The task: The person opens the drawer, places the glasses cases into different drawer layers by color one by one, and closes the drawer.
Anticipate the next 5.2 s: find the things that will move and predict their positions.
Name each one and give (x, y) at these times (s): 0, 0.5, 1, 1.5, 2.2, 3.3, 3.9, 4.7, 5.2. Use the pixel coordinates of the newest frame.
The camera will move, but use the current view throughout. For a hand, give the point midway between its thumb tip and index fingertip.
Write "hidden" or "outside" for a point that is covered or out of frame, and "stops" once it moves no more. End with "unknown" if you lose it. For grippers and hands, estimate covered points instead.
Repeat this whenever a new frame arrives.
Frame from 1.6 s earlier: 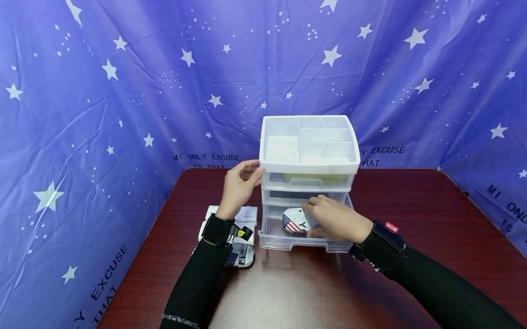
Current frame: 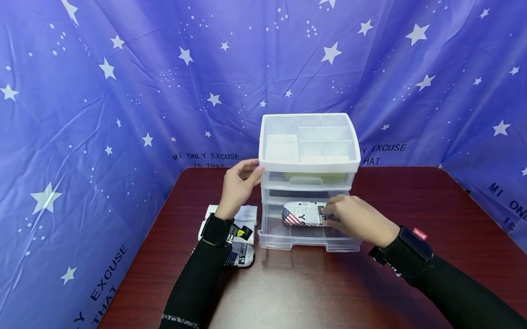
newspaper and flag print glasses case: (313, 215) (313, 208) stops
left hand: (268, 165) (268, 164) (268, 165) (268, 165) (269, 165) (269, 165) (269, 165) (255, 180) (248, 226)
right hand: (332, 223) (333, 218) (331, 212) (331, 212) (330, 206) (366, 161) (363, 159) stops

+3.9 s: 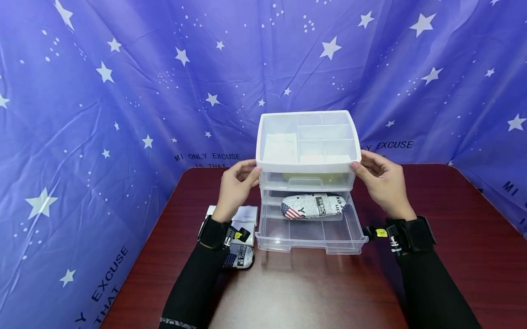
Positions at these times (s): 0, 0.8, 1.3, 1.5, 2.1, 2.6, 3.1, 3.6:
newspaper and flag print glasses case: (231, 256) (231, 256) (231, 256) (231, 256) (225, 256) (226, 257) (224, 261) (220, 249)
left hand: (266, 165) (252, 181) (246, 227) (243, 250) (236, 262) (234, 263) (229, 263) (225, 254)

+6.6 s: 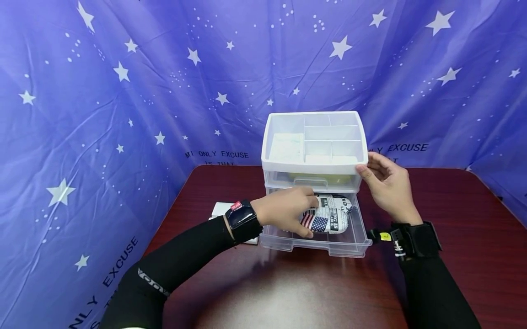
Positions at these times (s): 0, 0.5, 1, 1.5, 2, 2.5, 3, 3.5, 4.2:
newspaper and flag print glasses case: (316, 220) (314, 228) (314, 231) (315, 232) (314, 231) (312, 231) (310, 231) (305, 223) (305, 223)
left hand: (321, 224) (319, 231) (319, 232) (319, 232) (316, 229) (317, 227) (322, 233) (323, 243) (324, 250)

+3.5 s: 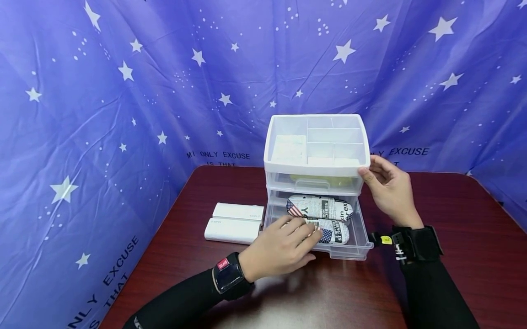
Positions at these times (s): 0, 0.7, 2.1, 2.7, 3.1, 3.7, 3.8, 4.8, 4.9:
clear plastic drawer: (315, 229) (315, 229) (315, 229) (314, 226) (314, 223) (314, 220) (314, 219) (314, 212) (314, 211)
left hand: (325, 244) (326, 251) (323, 251) (322, 245) (323, 238) (322, 233) (322, 232) (320, 223) (320, 222)

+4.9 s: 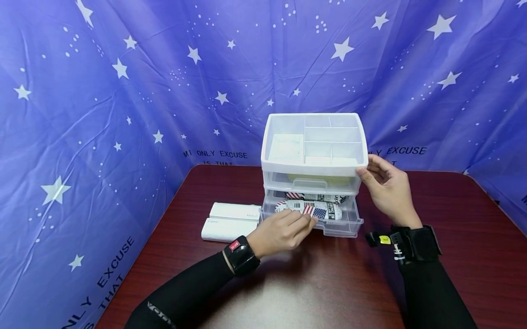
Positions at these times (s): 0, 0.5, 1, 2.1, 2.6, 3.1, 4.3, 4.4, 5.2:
clear plastic drawer: (311, 211) (310, 207) (310, 204) (311, 199) stops
left hand: (318, 222) (318, 215) (318, 211) (319, 198) (318, 198) (319, 198) (320, 215) stops

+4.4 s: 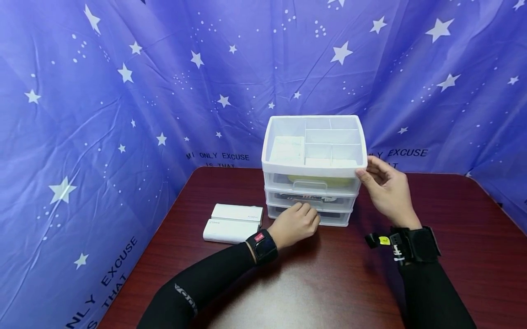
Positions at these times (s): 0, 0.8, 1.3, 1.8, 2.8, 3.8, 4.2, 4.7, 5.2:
clear plastic drawer: (310, 217) (311, 217) (311, 216) (311, 216) (311, 218) (310, 222) (310, 224) (310, 226) (310, 229)
left hand: (320, 216) (322, 214) (322, 214) (324, 213) (322, 213) (322, 222) (322, 225) (323, 228) (323, 234)

